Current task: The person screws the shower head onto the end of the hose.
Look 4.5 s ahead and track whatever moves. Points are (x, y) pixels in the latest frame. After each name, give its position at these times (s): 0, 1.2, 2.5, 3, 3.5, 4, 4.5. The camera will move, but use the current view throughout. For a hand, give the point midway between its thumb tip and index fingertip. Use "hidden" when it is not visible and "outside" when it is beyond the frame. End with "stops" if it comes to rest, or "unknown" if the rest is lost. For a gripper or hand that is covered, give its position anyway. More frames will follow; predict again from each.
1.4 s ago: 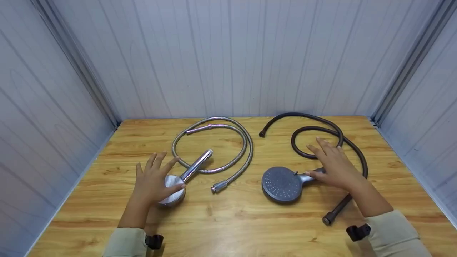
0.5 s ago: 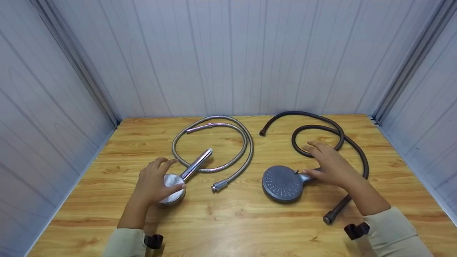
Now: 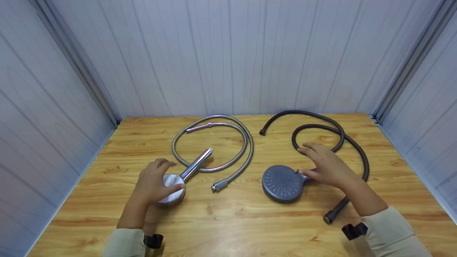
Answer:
left hand: (178, 174) (179, 174) (182, 174) (183, 173) (184, 172) stops
right hand: (297, 159) (286, 162) (272, 167) (267, 168) (259, 170) (254, 172) (249, 174)

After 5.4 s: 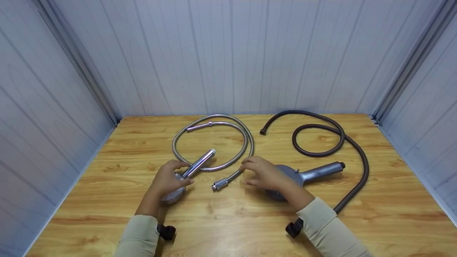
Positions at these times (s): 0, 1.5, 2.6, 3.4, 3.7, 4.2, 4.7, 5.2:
right hand: (240, 175) (222, 182) (218, 189) (219, 185) (221, 184) (225, 181) (231, 178) (235, 172)

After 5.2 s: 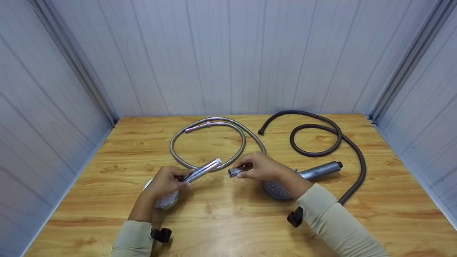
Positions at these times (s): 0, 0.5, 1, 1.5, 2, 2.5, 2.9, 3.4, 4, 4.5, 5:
left hand: (190, 177) (192, 177) (194, 178) (198, 179) stops

